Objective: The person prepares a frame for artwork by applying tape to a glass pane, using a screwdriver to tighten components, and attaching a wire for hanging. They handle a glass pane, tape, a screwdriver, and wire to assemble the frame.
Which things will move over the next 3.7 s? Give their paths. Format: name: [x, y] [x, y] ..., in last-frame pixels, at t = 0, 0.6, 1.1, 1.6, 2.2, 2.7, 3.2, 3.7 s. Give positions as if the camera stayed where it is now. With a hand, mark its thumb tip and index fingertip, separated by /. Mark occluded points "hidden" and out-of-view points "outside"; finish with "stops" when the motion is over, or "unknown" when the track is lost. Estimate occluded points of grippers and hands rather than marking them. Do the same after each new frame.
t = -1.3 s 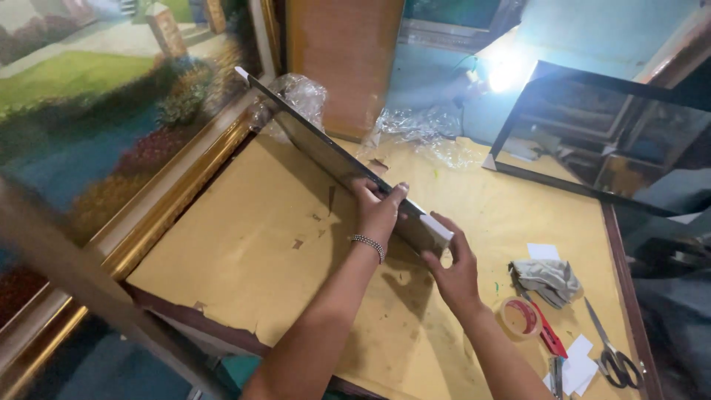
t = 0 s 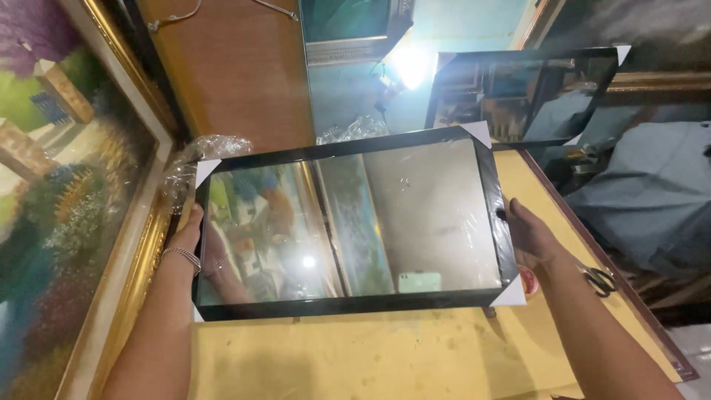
black-framed mirror with white corner protectors: [350, 226] [439, 222] [555, 185] [576, 143] [541, 108] [509, 98] [529, 91] [525, 94]
left hand: [203, 203]/[189, 236] [281, 219]/[282, 228] [421, 178]/[429, 177] [460, 146]/[467, 145] [448, 104]/[455, 104] [442, 110]/[414, 105] [454, 100]/[436, 98] [457, 136]/[452, 131]
right hand: [510, 196]/[484, 192] [626, 214]/[581, 201] outside/[694, 160] [700, 125]/[685, 123] [647, 83]/[608, 102] [622, 84]/[618, 96] [614, 74]/[617, 80] [578, 106]/[581, 103]

